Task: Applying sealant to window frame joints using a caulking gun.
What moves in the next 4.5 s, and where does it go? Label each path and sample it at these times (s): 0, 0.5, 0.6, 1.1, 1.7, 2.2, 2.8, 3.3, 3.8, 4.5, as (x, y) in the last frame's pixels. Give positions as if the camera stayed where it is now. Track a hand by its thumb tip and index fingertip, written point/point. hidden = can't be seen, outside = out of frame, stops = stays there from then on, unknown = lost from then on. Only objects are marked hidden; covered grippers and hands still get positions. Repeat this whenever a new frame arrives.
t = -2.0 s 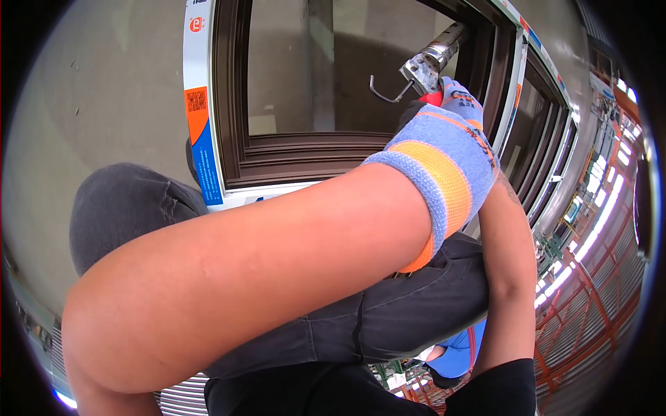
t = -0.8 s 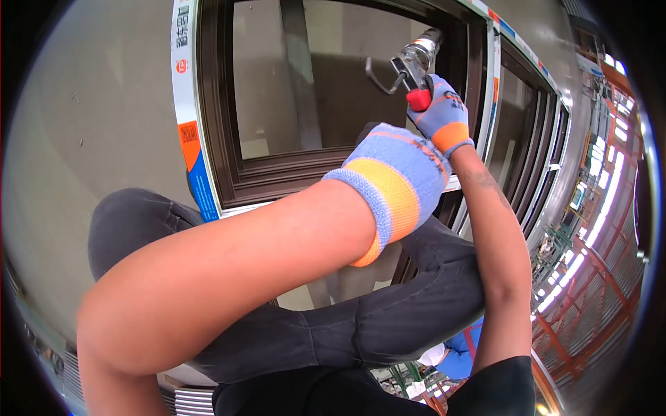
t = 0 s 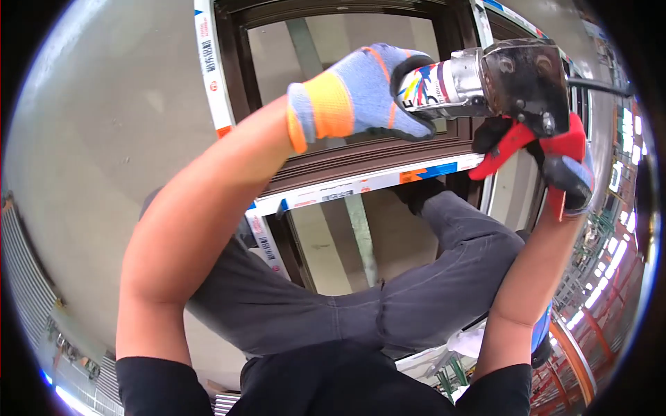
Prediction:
metal caulking gun with red handle and sealant cartridge: (450, 83) (367, 42) (353, 47) (350, 62) (344, 63) (339, 67) (335, 69) (332, 66) (340, 70) (343, 66)
left hand: (429, 140)/(434, 83) (377, 89)/(356, 59) (366, 90)/(345, 69) (364, 95)/(347, 84) (357, 96)/(341, 82) (351, 102)/(336, 92) (345, 102)/(334, 88) (345, 101)/(331, 90) (350, 103)/(335, 95) (353, 98)/(339, 84)
right hand: (559, 162)/(520, 95) (428, 65)/(481, 13) (409, 61)/(459, 13) (413, 73)/(439, 29) (414, 70)/(437, 27) (412, 77)/(435, 30) (411, 75)/(429, 32) (407, 72)/(425, 28) (419, 71)/(437, 27) (413, 69)/(434, 26)

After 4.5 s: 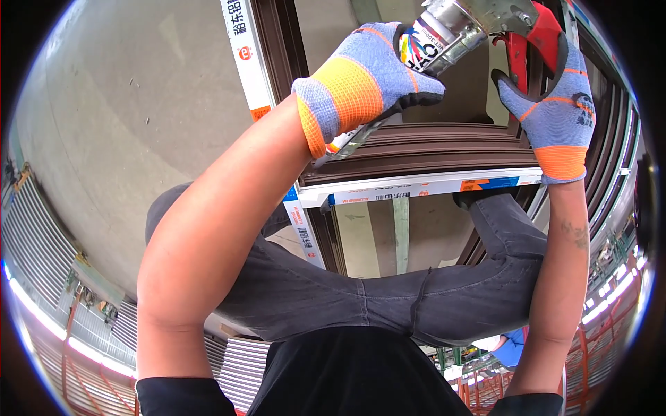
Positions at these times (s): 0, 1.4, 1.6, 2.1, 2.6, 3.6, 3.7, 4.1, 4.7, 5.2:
metal caulking gun with red handle and sealant cartridge: (431, 44) (452, 28) (439, 31) (442, 66) (423, 64) (412, 74) (411, 72) (412, 72) (408, 78) (423, 73)
left hand: (442, 94)/(422, 65) (459, 74)/(438, 41) (444, 82)/(422, 44) (440, 103)/(421, 66) (429, 97)/(404, 62) (419, 106)/(397, 77) (415, 108)/(393, 78) (420, 105)/(398, 75) (415, 107)/(392, 75) (427, 103)/(404, 71)
right hand: (513, 71)/(550, 34) (530, 64)/(556, 33) (532, 71)/(538, 38) (538, 86)/(515, 49) (506, 60)/(479, 60) (495, 74)/(468, 60) (491, 68)/(457, 60) (488, 73)/(461, 60) (496, 79)/(474, 61) (504, 68)/(486, 39)

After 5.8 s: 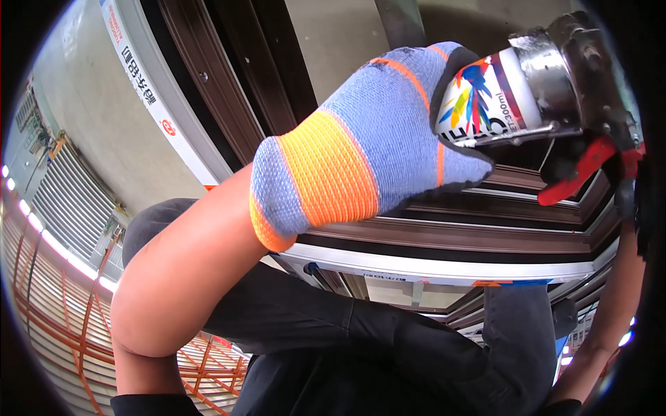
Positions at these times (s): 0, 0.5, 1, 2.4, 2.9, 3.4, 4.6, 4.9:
metal caulking gun with red handle and sealant cartridge: (504, 94) (439, 95) (431, 103) (437, 101) (446, 98) (436, 92) (516, 77) (521, 101)
left hand: (477, 170)/(460, 82) (437, 156)/(423, 85) (431, 159)/(425, 96) (440, 161)/(428, 89) (445, 159)/(438, 85) (448, 155)/(446, 79) (566, 191)/(523, 20) (306, 61)/(344, 50)
right hand: (613, 148)/(609, 73) (566, 160)/(525, 91) (551, 159)/(516, 98) (561, 160)/(545, 91) (566, 171)/(546, 97) (593, 156)/(592, 111) (515, 168)/(544, 87) (578, 177)/(595, 139)

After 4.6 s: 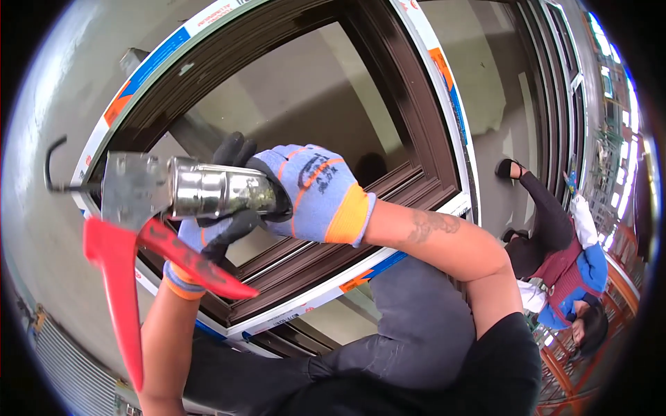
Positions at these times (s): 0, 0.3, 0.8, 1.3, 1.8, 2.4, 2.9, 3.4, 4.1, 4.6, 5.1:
metal caulking gun with red handle and sealant cartridge: (224, 190) (256, 185) (296, 194) (305, 190) (314, 187) (311, 186) (310, 184) (302, 182) (290, 184) (297, 184) (314, 179)
left hand: (249, 218)/(229, 148) (170, 231)/(187, 215) (240, 260)/(256, 223) (249, 257)/(266, 217) (256, 249)/(274, 233) (256, 249)/(267, 239) (260, 246)/(268, 238) (249, 243)/(256, 237) (236, 249)/(251, 225) (251, 240)/(273, 225) (267, 231)/(288, 220)
right hand: (268, 218)/(260, 167) (320, 183)/(312, 152) (353, 195)/(351, 166) (359, 192)/(356, 163) (365, 189)/(362, 163) (362, 188)/(359, 162) (357, 185)/(355, 161) (351, 194)/(346, 157) (343, 184)/(339, 161) (343, 190)/(338, 162) (348, 196)/(350, 161)

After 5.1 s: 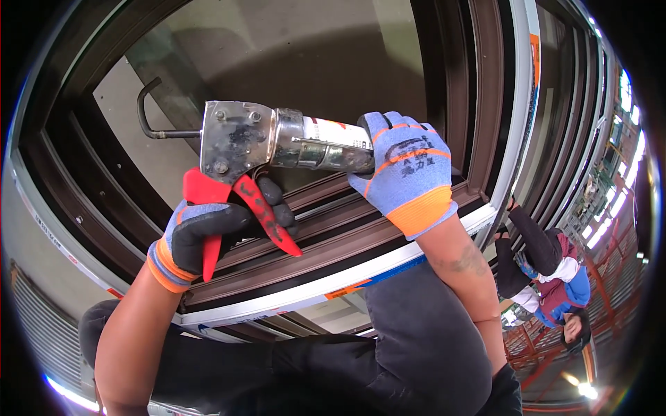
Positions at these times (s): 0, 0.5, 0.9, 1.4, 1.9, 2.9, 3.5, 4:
metal caulking gun with red handle and sealant cartridge: (317, 144) (325, 143) (321, 141) (318, 142) (312, 139) (304, 136) (322, 135) (316, 134)
left hand: (239, 218)/(272, 200) (254, 212)/(281, 197) (252, 214)/(276, 201) (249, 218)/(267, 195) (236, 220)/(249, 209) (239, 215)/(268, 183) (264, 198)/(287, 183) (259, 199)/(279, 186)
right hand: (354, 172)/(368, 128) (360, 171)/(375, 130) (356, 169)/(370, 125) (353, 168)/(366, 125) (346, 166)/(363, 123) (342, 160)/(346, 120) (358, 162)/(364, 123) (353, 161)/(359, 120)

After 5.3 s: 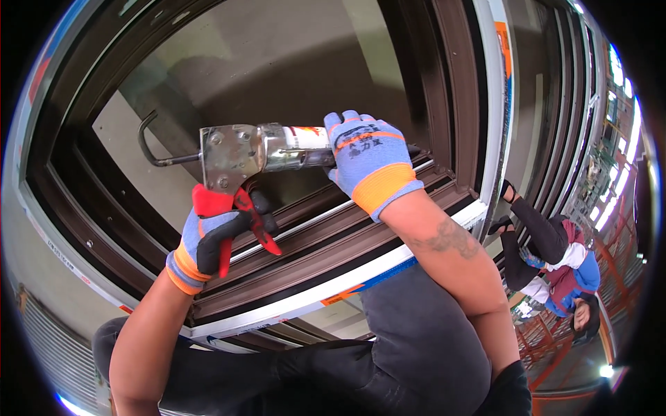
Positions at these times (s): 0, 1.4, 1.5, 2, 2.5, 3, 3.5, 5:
metal caulking gun with red handle and sealant cartridge: (295, 147) (279, 152) (278, 152) (280, 155) (250, 127) (160, 108) (146, 174) (587, 344)
left hand: (246, 217)/(261, 208) (204, 278)/(235, 239) (204, 284)/(235, 241) (204, 308)/(218, 259) (162, 310)/(164, 284) (84, 295)/(66, 221) (133, 361)/(145, 299) (538, 411)/(570, 379)
right hand: (337, 165)/(339, 128) (312, 167)/(317, 116) (312, 168)/(316, 116) (309, 172)/(318, 111) (331, 151)/(365, 87) (352, 146)/(372, 94) (370, 171)/(417, 116) outside/(549, 378)

